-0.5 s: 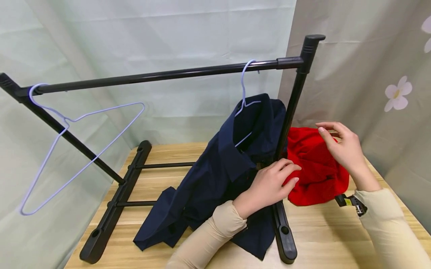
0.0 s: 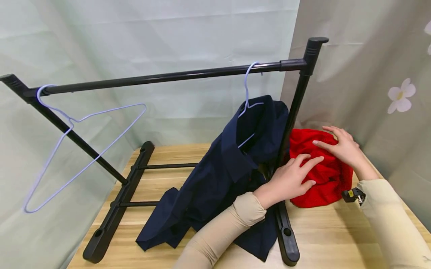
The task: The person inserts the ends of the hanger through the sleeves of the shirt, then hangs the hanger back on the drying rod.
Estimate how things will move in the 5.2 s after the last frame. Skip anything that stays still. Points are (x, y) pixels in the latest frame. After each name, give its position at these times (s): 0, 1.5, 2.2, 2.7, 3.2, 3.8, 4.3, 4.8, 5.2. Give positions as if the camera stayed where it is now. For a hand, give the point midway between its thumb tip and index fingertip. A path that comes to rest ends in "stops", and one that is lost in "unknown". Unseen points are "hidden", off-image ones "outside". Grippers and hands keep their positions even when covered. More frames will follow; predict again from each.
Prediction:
red shirt: (322, 170) (317, 178) (323, 188) (324, 189) (325, 191) (327, 187) (344, 170) (353, 151) (309, 152)
left hand: (312, 171) (313, 200) (315, 212) (315, 211) (318, 207) (321, 201) (334, 195) (333, 198) (280, 197)
right hand: (314, 133) (310, 158) (319, 170) (318, 174) (317, 176) (323, 171) (346, 159) (364, 150) (311, 154)

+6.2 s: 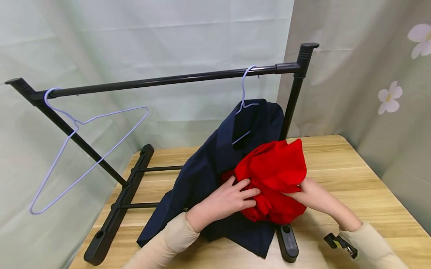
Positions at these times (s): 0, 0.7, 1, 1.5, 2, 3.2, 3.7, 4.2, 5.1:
red shirt: (271, 181) (277, 187) (277, 191) (273, 198) (273, 207) (290, 180) (281, 183) (277, 196) (278, 195)
left hand: (243, 201) (238, 207) (235, 190) (242, 205) (253, 226) (276, 203) (272, 155) (284, 149) (271, 142)
right hand: (275, 187) (301, 181) (307, 152) (281, 182) (282, 199) (312, 146) (309, 145) (297, 162) (287, 158)

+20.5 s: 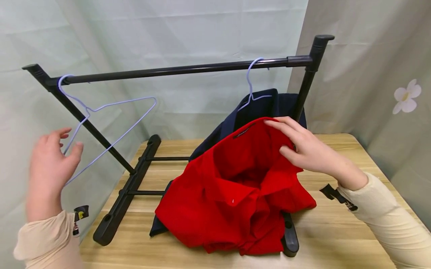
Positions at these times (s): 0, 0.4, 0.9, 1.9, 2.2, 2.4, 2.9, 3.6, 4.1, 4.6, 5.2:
light purple wire hanger: (90, 114) (90, 113) (92, 112) (94, 112) (96, 111) (98, 108) (101, 101) (112, 97) (112, 99) (141, 121) (175, 133)
left hand: (64, 137) (68, 145) (73, 153) (72, 154) (72, 153) (73, 151) (73, 149) (79, 151) (78, 156) (95, 167) (115, 175)

